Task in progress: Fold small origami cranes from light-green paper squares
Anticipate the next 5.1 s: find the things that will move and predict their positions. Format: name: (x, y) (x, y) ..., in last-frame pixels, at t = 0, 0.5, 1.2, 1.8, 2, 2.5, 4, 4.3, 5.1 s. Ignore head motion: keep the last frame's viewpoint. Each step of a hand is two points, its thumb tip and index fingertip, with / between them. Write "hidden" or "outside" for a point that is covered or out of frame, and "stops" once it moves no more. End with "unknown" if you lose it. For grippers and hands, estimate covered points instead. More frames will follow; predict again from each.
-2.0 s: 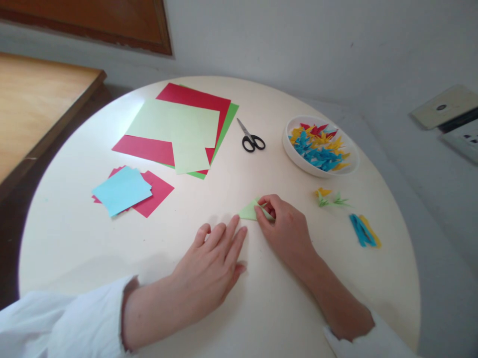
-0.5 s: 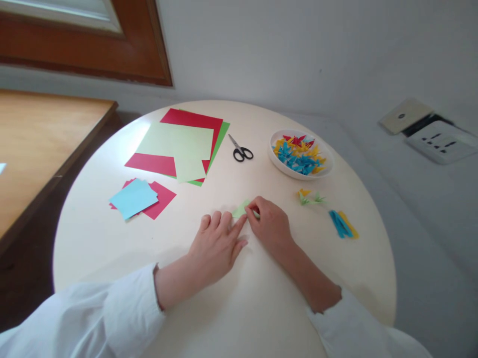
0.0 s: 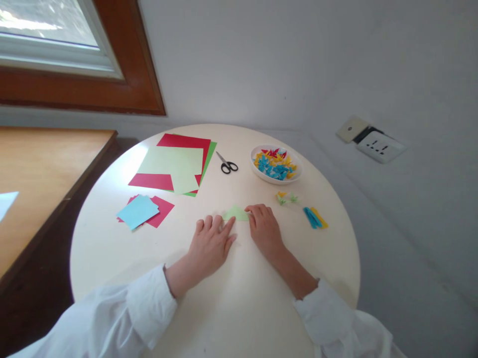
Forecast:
folded light-green paper triangle: (236, 214) (235, 212) (235, 213) (234, 213) (233, 213) (236, 213) (204, 191) (190, 185) (185, 110)
black-handled scissors: (226, 163) (226, 163) (226, 163) (226, 163) (226, 163) (226, 163) (226, 163) (226, 163) (231, 175)
left hand: (233, 235)/(233, 219) (228, 233)/(229, 217) (220, 234)/(221, 218) (223, 219)/(221, 205) (221, 219)/(223, 205) (221, 222)/(228, 211) (206, 200)/(203, 195) (197, 190)/(194, 189) (191, 115)/(167, 108)
right hand: (253, 214)/(245, 211) (238, 231)/(228, 220) (246, 226)/(239, 219) (246, 228)/(240, 219) (247, 228)/(240, 219) (245, 225)/(247, 205) (218, 193)/(221, 199) (225, 171)/(220, 174) (236, 181)/(236, 181)

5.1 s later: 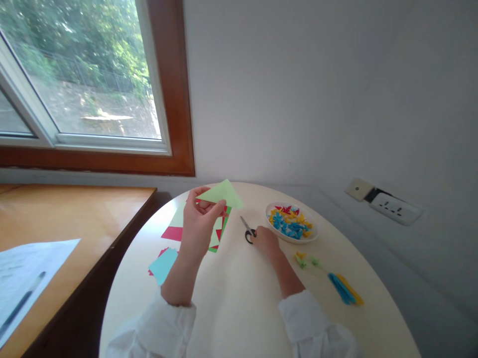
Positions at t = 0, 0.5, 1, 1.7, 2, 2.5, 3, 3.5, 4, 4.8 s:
folded light-green paper triangle: (223, 194) (228, 193) (237, 196) (238, 196) (219, 189) (208, 185) stops
black-handled scissors: (249, 230) (264, 198) (274, 205) (272, 207) (247, 212) (230, 221) stops
left hand: (227, 199)/(211, 191) (228, 204)/(225, 199) (242, 213)/(235, 206) (239, 211)/(231, 204) (223, 200)/(212, 191) (215, 196)/(204, 187) stops
right hand: (253, 236)/(254, 236) (257, 207)/(254, 209) (245, 220)/(249, 219) (243, 217)/(251, 227) (245, 220)/(244, 237) (227, 232)/(236, 249) stops

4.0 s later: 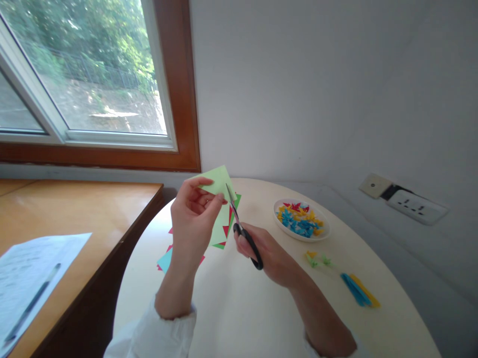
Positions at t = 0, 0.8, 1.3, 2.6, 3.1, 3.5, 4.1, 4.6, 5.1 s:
left hand: (225, 194)/(213, 183) (226, 193)/(212, 183) (227, 193)/(213, 183) (226, 191)/(213, 183) (226, 191)/(214, 183) (226, 191)/(214, 183) (225, 192)/(210, 180) (227, 191)/(218, 194) (226, 191)/(224, 206)

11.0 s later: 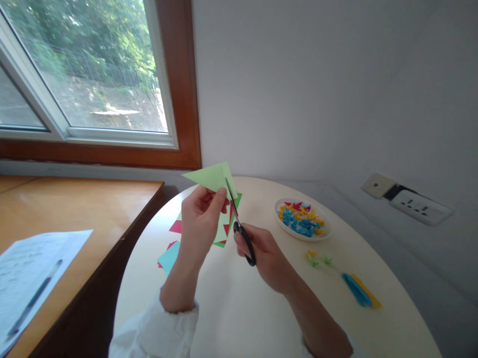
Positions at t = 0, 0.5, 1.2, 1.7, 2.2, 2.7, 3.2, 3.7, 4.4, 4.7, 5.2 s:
left hand: (225, 189)/(224, 202) (225, 188)/(223, 203) (226, 188)/(224, 203) (217, 183)/(216, 202) (219, 185)/(219, 198) stops

